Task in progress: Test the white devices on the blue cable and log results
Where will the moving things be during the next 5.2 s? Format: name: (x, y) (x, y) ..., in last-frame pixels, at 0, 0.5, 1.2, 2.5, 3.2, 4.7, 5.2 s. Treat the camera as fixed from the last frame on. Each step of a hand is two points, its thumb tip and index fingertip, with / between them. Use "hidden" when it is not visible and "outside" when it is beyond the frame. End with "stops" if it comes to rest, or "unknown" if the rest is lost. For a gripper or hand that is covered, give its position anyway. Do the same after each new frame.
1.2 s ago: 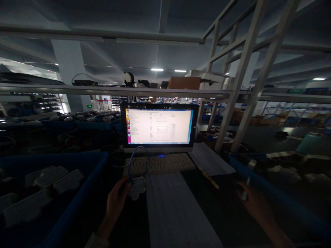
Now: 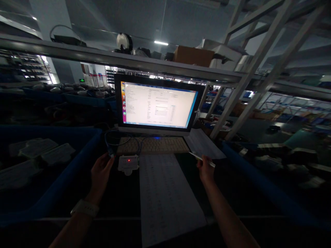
white pen: (203, 160) (204, 152) (193, 170) (185, 159) (201, 156) (205, 225) (223, 186)
paper log sheet: (165, 193) (165, 193) (165, 193) (165, 193) (165, 193) (165, 193) (182, 175)
right hand: (202, 154)/(202, 158) (216, 155)/(203, 151) (197, 156)/(197, 152) (183, 164)/(182, 163) (198, 158)/(196, 154) (191, 239)/(190, 223) unknown

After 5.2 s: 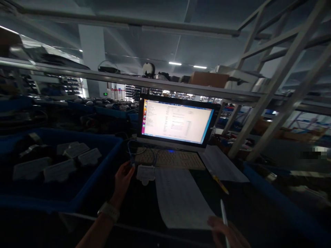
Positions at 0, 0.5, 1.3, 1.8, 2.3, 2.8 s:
white pen: (248, 212) (268, 166) (200, 197) (213, 185) (202, 189) (201, 192)
paper log sheet: (199, 194) (216, 177) (176, 173) (178, 177) stops

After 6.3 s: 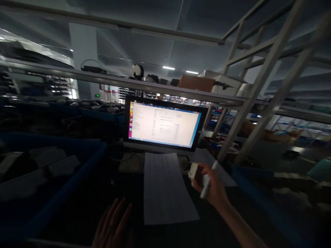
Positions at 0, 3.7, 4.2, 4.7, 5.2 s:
white pen: (208, 180) (203, 194) stops
left hand: (125, 226)/(131, 206) (129, 201)/(132, 192) stops
right hand: (195, 180)/(201, 174) (194, 180)/(197, 190) stops

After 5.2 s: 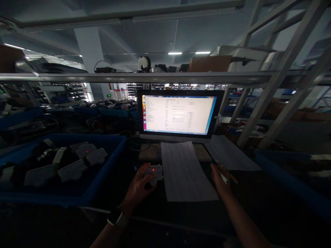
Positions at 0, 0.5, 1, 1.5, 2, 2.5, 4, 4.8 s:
white pen: (222, 176) (222, 176) (223, 177) (223, 177) (222, 176) (222, 175) (273, 190) (272, 191)
blue cable: (138, 150) (138, 150) (138, 150) (138, 150) (137, 149) (133, 141) (151, 144) (151, 144)
left hand: (153, 183)/(154, 175) (153, 183)/(154, 175) (153, 183)/(155, 175) (153, 183)/(152, 171) (139, 165)/(134, 169) (144, 163)/(141, 160) (148, 172)/(147, 167) (148, 172)/(148, 167)
right hand: (212, 164)/(215, 174) (212, 164)/(215, 173) (212, 164)/(215, 173) (212, 164)/(216, 173) (212, 164)/(215, 174) (213, 165)/(215, 173) (257, 185)/(259, 178) (257, 186)/(258, 180)

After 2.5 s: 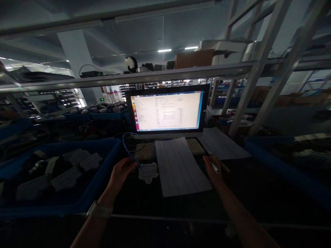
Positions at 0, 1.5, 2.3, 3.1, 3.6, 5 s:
white pen: (214, 166) (262, 174) (262, 175) (262, 174) (262, 174) (244, 162)
blue cable: (125, 143) (143, 144) (143, 144) (143, 144) (143, 144) (122, 145)
left hand: (137, 163)/(135, 161) (143, 172)/(142, 167) (143, 172)/(143, 167) (142, 171)/(143, 167) (143, 171)/(143, 167) (136, 162)/(132, 161)
right hand: (205, 157)/(208, 164) (248, 171)/(249, 165) (248, 172)/(249, 166) (247, 169)/(253, 163) (246, 170)/(252, 163) (240, 154)/(233, 152)

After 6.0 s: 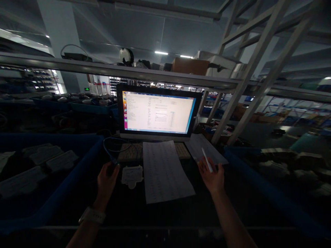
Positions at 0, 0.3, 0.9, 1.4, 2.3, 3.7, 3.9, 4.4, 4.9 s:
white pen: (207, 161) (209, 160) (205, 153) (202, 157) (198, 158) (204, 163) (203, 163) (204, 158) (203, 156)
right hand: (218, 162)/(208, 160) (224, 163)/(208, 158) (224, 163)/(206, 156) (224, 162)/(205, 156) (222, 162)/(203, 155) (212, 162)/(203, 159) (208, 163)/(207, 164) (220, 161)/(206, 157) (221, 161)/(206, 156)

